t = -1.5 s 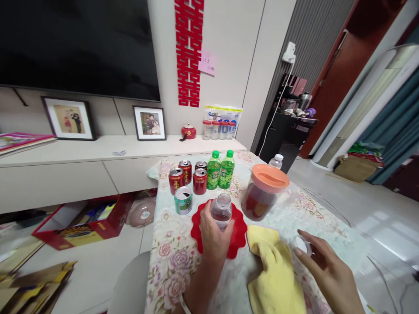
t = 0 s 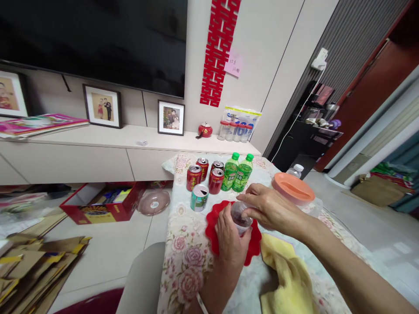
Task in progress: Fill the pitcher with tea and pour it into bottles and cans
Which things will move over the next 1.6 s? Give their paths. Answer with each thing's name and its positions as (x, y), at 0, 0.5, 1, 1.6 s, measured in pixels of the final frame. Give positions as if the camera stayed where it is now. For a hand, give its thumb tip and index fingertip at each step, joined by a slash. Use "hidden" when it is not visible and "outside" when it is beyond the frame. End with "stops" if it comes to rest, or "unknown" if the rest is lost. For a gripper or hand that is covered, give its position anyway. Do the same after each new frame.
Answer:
right hand: (242, 209)/(238, 205) (251, 207)/(239, 204) (245, 207)/(245, 204) (248, 208)/(241, 205)

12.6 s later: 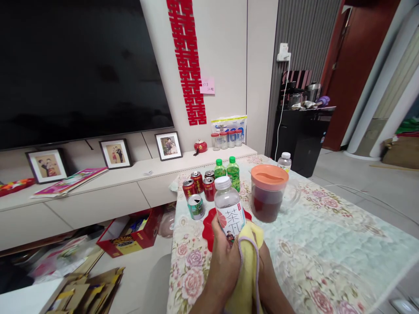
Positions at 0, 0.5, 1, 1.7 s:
clear plastic bottle with white label: (230, 212) (234, 211) (231, 211) (261, 247)
white bottle cap: (223, 182) (228, 178) (223, 181) (267, 225)
yellow cloth: (248, 266) (249, 266) (250, 266) (267, 268)
left hand: (242, 230)/(218, 212) (238, 226)/(220, 209) (239, 225)/(224, 210) (256, 269)/(254, 244)

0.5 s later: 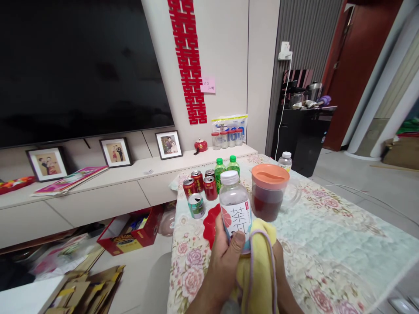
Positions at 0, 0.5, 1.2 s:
clear plastic bottle with white label: (235, 210) (231, 209) (261, 246)
white bottle cap: (229, 177) (224, 180) (268, 224)
yellow cloth: (249, 265) (250, 265) (268, 267)
left hand: (239, 225)/(220, 207) (239, 224)/(225, 209) (256, 267)/(255, 243)

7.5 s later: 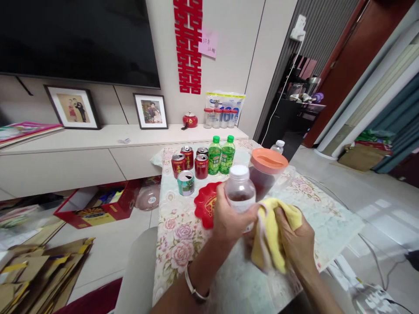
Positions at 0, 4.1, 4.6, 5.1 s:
clear plastic bottle with white label: (240, 199) (286, 154) stops
white bottle cap: (240, 172) (292, 147) stops

